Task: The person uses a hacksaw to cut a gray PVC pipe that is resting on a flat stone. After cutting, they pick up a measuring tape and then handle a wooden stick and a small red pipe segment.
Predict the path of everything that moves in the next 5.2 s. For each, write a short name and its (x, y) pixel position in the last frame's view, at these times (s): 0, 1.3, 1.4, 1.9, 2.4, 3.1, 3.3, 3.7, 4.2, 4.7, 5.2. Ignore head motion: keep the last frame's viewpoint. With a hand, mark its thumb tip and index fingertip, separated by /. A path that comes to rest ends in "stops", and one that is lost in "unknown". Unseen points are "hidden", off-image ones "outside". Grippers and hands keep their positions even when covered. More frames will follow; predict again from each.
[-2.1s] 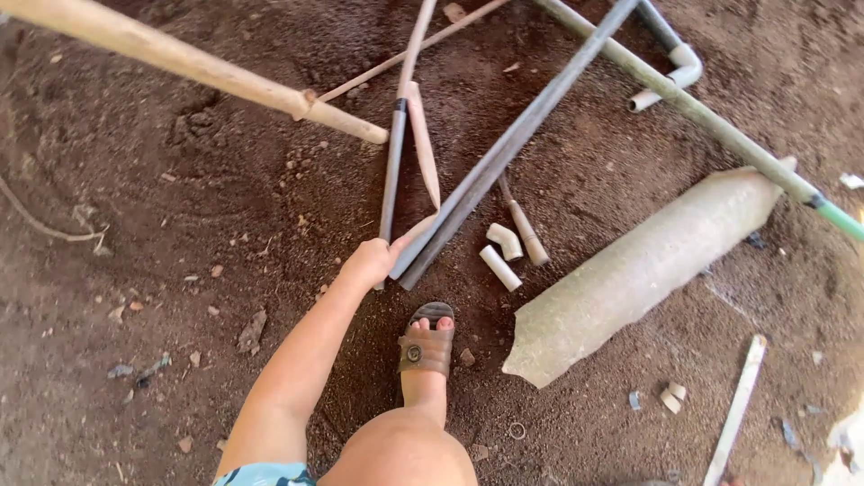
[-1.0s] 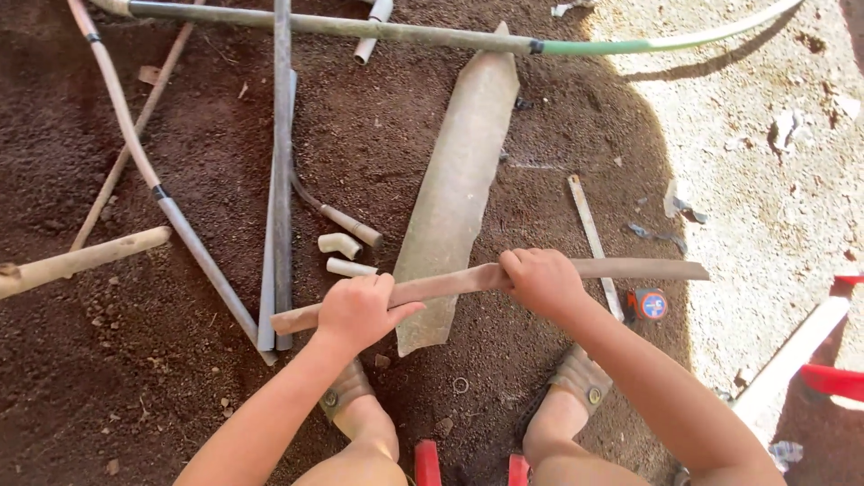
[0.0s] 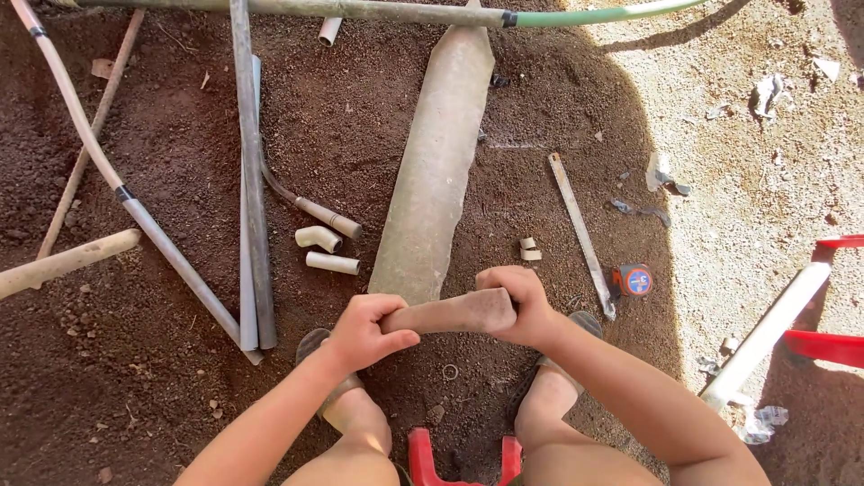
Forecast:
bent brownish plastic pipe with red interior: (466, 312) (461, 288) (461, 289) (456, 288) (451, 288) (450, 300) (450, 303) (448, 294) (453, 299) (449, 291) (452, 304)
left hand: (424, 336)/(405, 326) (392, 320)/(353, 309) (393, 320)/(353, 309) (386, 320)/(349, 306) (378, 320)/(337, 307) (370, 326)/(332, 319) (375, 333)/(342, 338) (408, 332)/(395, 271) (456, 317)/(447, 281) (453, 307)/(437, 285) (455, 317)/(438, 290)
right hand: (466, 308)/(488, 309) (472, 307)/(468, 266) (473, 307)/(470, 266) (489, 308)/(484, 248) (500, 303)/(510, 269) (492, 313)/(510, 284) (491, 315)/(509, 287) (483, 309)/(505, 285) (468, 318)/(487, 292) (463, 303)/(484, 288) (474, 323)/(475, 281)

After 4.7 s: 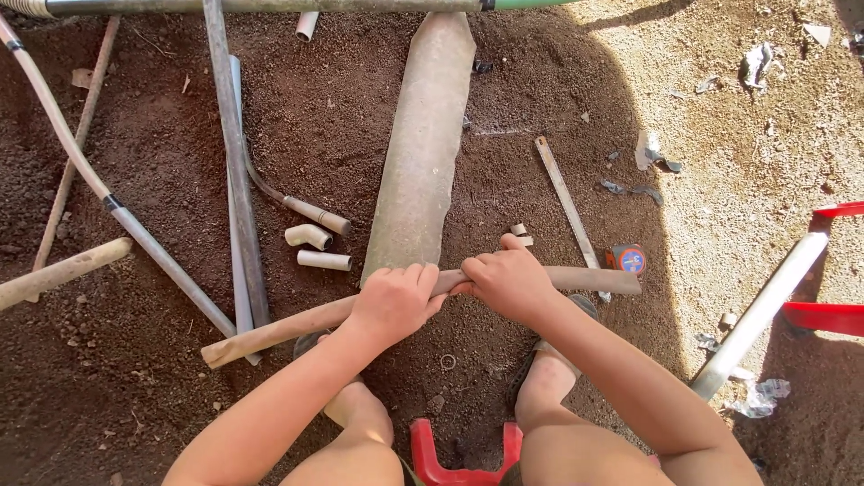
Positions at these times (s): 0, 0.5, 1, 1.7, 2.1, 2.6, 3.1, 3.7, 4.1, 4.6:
bent brownish plastic pipe with red interior: (440, 282) (442, 295) (447, 284) (363, 308) (354, 299) (358, 282) (350, 276) (334, 294) (325, 285) (327, 318)
left hand: (444, 298)/(427, 277) (447, 308)/(428, 282) (452, 297)/(443, 264) (449, 281)/(432, 280) (433, 281)/(422, 266) (442, 275)/(434, 251) (431, 260)/(423, 252) (422, 289)/(413, 259) (421, 278)/(406, 258) (425, 291)/(402, 289)
right hand: (454, 293)/(475, 277) (465, 313)/(465, 271) (473, 297)/(488, 272) (458, 281)/(470, 269) (483, 279)/(484, 245) (468, 274)/(476, 248) (457, 261)/(465, 246) (488, 275)/(496, 248) (478, 280)/(489, 250) (478, 280)/(481, 265)

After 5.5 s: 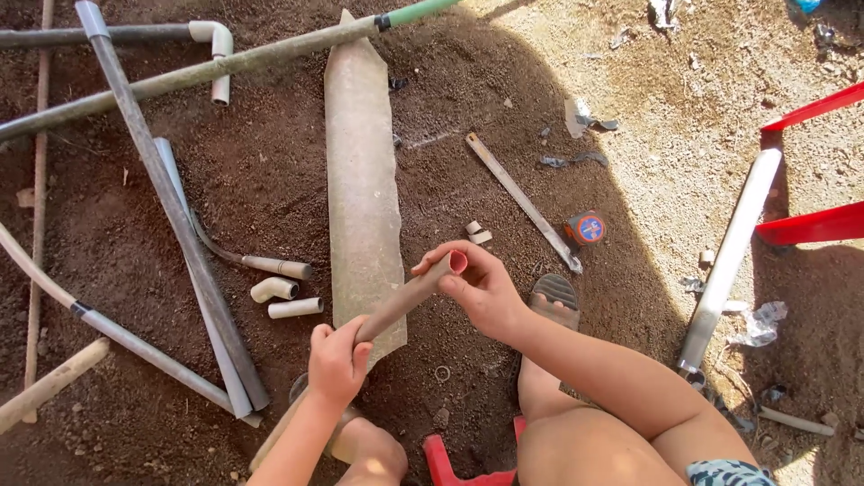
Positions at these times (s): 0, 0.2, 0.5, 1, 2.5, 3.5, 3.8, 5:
bent brownish plastic pipe with red interior: (362, 335) (371, 331) (373, 334) (406, 322) (402, 330) (403, 353) (401, 351) (404, 337)
left hand: (367, 349)/(373, 324) (375, 344)/(381, 321) (365, 325)/(371, 304) (421, 337)/(419, 300) (419, 343)/(414, 324) (420, 355)/(430, 346) (422, 354)/(425, 351) (419, 337)/(430, 333)
right hand: (441, 283)/(428, 263) (440, 277)/(427, 261) (441, 273)/(425, 264) (420, 331)/(404, 291) (400, 336)/(393, 318) (446, 355)/(426, 327) (434, 343)/(400, 334) (434, 329)/(427, 302)

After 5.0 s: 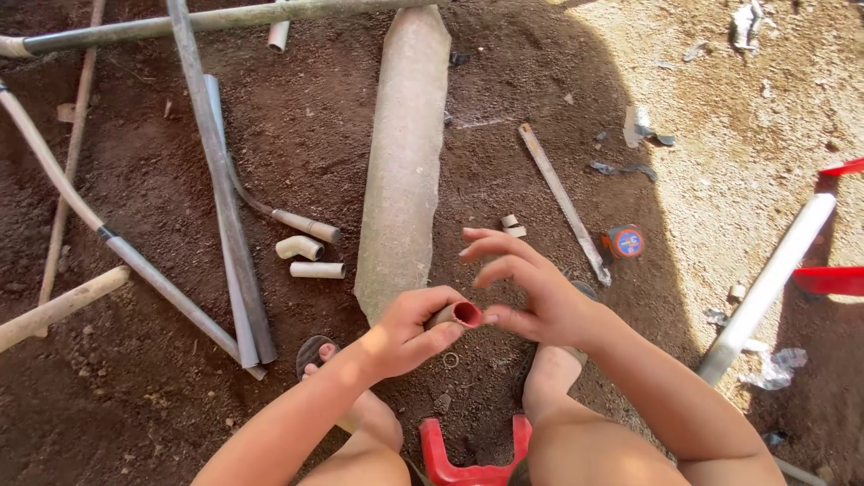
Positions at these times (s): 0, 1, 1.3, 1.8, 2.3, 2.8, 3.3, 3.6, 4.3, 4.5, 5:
bent brownish plastic pipe with red interior: (445, 319) (407, 290) (411, 292) (410, 295) (407, 290) (393, 297) (324, 337) (326, 337) (316, 318) (310, 320) (321, 318)
hacksaw blade with dark handle: (564, 203) (560, 199) (564, 205) (563, 202) (563, 201) (555, 202) (398, 318) (393, 305) (434, 287) (445, 284) (384, 263)
left hand: (462, 321)/(470, 318) (432, 292)/(429, 277) (437, 297)/(429, 278) (439, 302)/(430, 278) (442, 300)/(433, 274) (430, 300)/(419, 275) (436, 306)/(423, 285) (440, 307)/(424, 284) (437, 294)/(425, 268) (432, 293)/(419, 264) (444, 295)/(427, 268)
right hand: (480, 315)/(475, 287) (584, 250)/(592, 248) (581, 252)/(596, 249) (582, 251)/(594, 247) (570, 249)/(580, 246) (575, 259)/(590, 251) (507, 347)/(539, 344) (499, 338)/(531, 334) (528, 329)/(560, 331) (536, 328)/(568, 331) (486, 314)/(519, 318)

